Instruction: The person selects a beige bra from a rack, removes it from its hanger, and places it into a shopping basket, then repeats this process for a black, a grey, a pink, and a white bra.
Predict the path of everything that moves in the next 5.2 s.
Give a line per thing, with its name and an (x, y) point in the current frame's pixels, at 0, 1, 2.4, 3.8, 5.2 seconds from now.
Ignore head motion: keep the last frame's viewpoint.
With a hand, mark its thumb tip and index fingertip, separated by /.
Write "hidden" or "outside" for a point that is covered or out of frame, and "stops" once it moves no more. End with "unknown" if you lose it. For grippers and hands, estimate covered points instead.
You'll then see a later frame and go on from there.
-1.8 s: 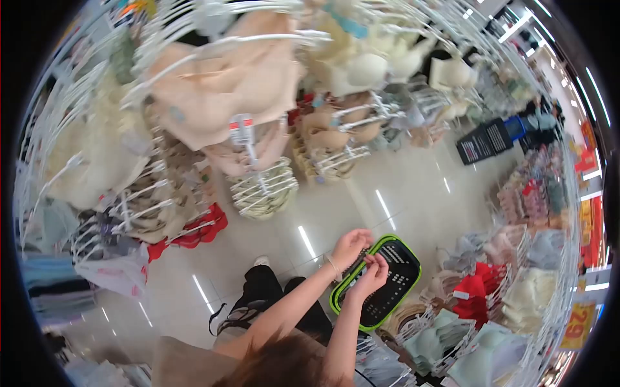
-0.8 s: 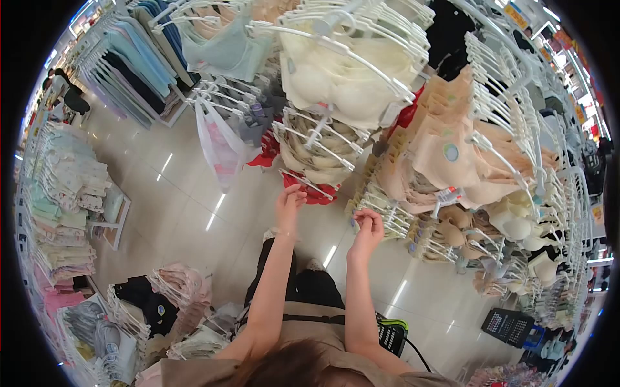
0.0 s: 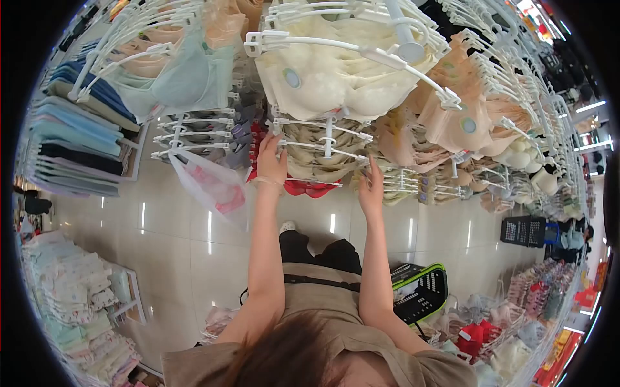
beige lace bra: (322, 167) (324, 187) (301, 270) (318, 257) (325, 261)
white plastic hanger: (325, 150) (327, 170) (335, 212) hidden (333, 228)
left hand: (280, 148)/(277, 131) (275, 172)/(271, 162) (268, 256)/(284, 245) (273, 251)/(287, 235) (286, 239)/(294, 227)
right hand: (362, 179)/(372, 156) (365, 190)/(372, 186) (373, 246)/(369, 238) (368, 250)/(373, 238) (379, 256)/(375, 246)

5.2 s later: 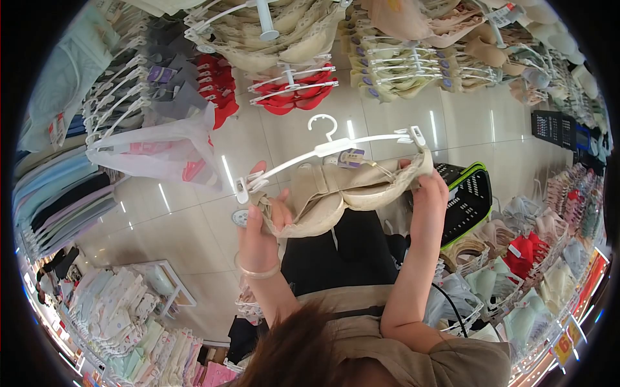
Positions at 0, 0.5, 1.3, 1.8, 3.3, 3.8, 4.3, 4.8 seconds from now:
beige lace bra: (339, 193) (309, 195) (327, 215) (326, 223) (283, 199) (275, 205) (284, 198) (317, 219)
white plastic hanger: (334, 147) (337, 193) (367, 199) (371, 204) (333, 205) (329, 205) (276, 186) (232, 168)
left hand: (244, 201)/(262, 169) (320, 204)/(332, 190) (296, 204)/(325, 202) (301, 220)/(325, 202) (289, 213)/(301, 214) (283, 218)/(290, 208) (176, 213)/(197, 198) (336, 235)/(330, 202)
right hand: (416, 182)/(407, 167) (340, 205)/(346, 180) (340, 201)/(343, 184) (330, 197)/(337, 175) (293, 208)/(294, 196) (281, 215)/(274, 188) (364, 170)/(362, 149) (349, 184)/(314, 175)

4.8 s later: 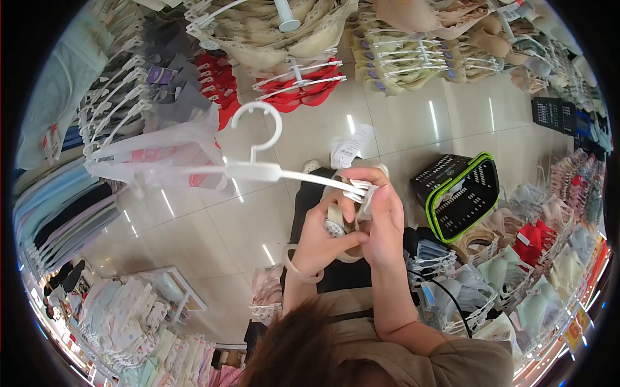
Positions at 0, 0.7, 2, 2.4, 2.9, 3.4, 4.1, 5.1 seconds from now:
beige lace bra: (347, 223) (309, 209) (252, 149) (241, 123) (366, 226) (355, 206) (365, 289) (274, 275)
white plastic hanger: (254, 172) (338, 118) (301, 62) (300, 40) (329, 55) (339, 131) (346, 209) (390, 268)
left hand: (365, 237)/(355, 203) (298, 203)/(286, 178) (253, 123)/(246, 86) (242, 89)/(229, 50) (351, 202)/(355, 141) (330, 177)/(327, 135) (332, 287)/(352, 277) (291, 276)/(297, 264)
right hand: (386, 185)/(345, 176) (440, 167)/(405, 152) (413, 40)/(383, 49) (383, 20)/(371, 24) (388, 150)/(388, 112) (379, 156)/(358, 152) (348, 223)/(317, 198) (390, 275)/(381, 265)

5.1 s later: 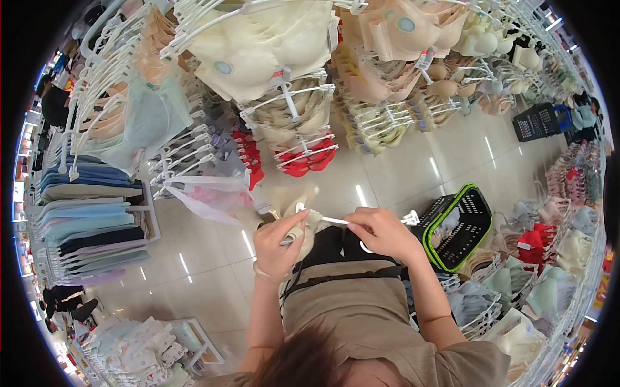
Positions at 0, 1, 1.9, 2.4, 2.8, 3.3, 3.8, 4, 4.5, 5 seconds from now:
beige lace bra: (294, 221) (295, 243) (285, 240) (291, 254) (298, 257) (290, 254) (277, 232) (276, 228) (282, 181) (280, 158)
white plastic hanger: (354, 223) (323, 231) (351, 236) (338, 244) (314, 241) (320, 232) (307, 219) (303, 188) (300, 132) (294, 110)
left hand: (302, 225)/(304, 211) (280, 216)/(283, 219) (267, 216)/(274, 233) (280, 220)/(288, 231) (311, 242)/(312, 213) (285, 231)/(271, 205) (243, 214)/(249, 214) (242, 201)/(249, 201) (257, 157)/(262, 160) (258, 140)/(256, 142)
right hand: (354, 226)/(349, 224) (336, 235)/(326, 238) (351, 238)/(347, 235) (349, 244)/(341, 245) (326, 243)/(317, 253) (331, 231)/(326, 244) (362, 234)/(346, 227) (372, 190)/(361, 183) (343, 123)/(341, 124) (331, 103)/(334, 99)

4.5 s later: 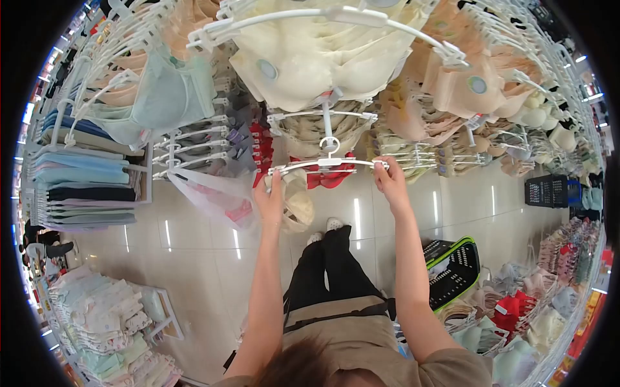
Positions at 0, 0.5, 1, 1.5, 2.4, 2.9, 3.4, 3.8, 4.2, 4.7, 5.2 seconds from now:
beige lace bra: (295, 206) (298, 177) (321, 267) (326, 308) (356, 291) (330, 286) (328, 291) (358, 310) (430, 303) (489, 314) (497, 322)
white plastic hanger: (329, 162) (328, 133) (328, 118) stops
left hand: (276, 173)/(280, 176) (281, 152)/(277, 152) (312, 238)/(317, 231) (273, 263)/(282, 236) (263, 293)/(300, 270) (263, 300)/(266, 274) (253, 296)/(261, 273) (293, 294)/(307, 275) (368, 272)/(390, 265) (475, 313)/(483, 288) (502, 285)/(495, 291)
right hand: (376, 164)/(373, 163) (369, 136)/(373, 131) (336, 262)/(337, 224) (353, 323)/(349, 289) (433, 314)/(428, 277) (407, 282)/(388, 273) (408, 286)/(395, 271) (428, 303)/(404, 282) (460, 307)/(457, 287) (489, 322)/(493, 314) (498, 334)/(498, 332)

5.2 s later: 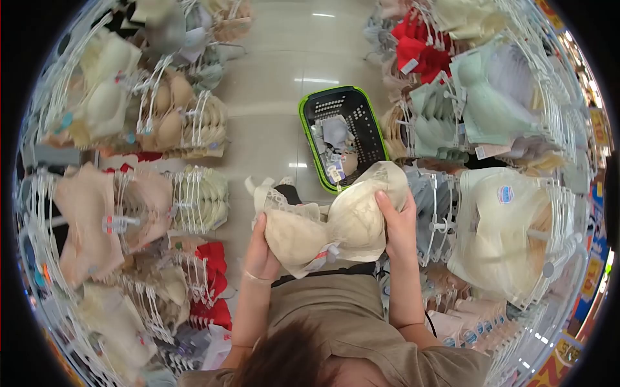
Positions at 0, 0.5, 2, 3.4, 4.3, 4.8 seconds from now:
beige lace bra: (329, 224) (304, 129) (340, 140) (339, 153) stops
left hand: (262, 212)/(286, 201) (275, 118)/(305, 124) (339, 148)/(335, 138) (295, 151)/(298, 145) (216, 282)/(209, 273) (211, 342)/(205, 338)
right hand: (380, 193)/(385, 178) (331, 145)/(346, 122) (341, 149)/(348, 143) (310, 161)/(314, 151) (238, 256)/(234, 256) (209, 321)/(207, 319)

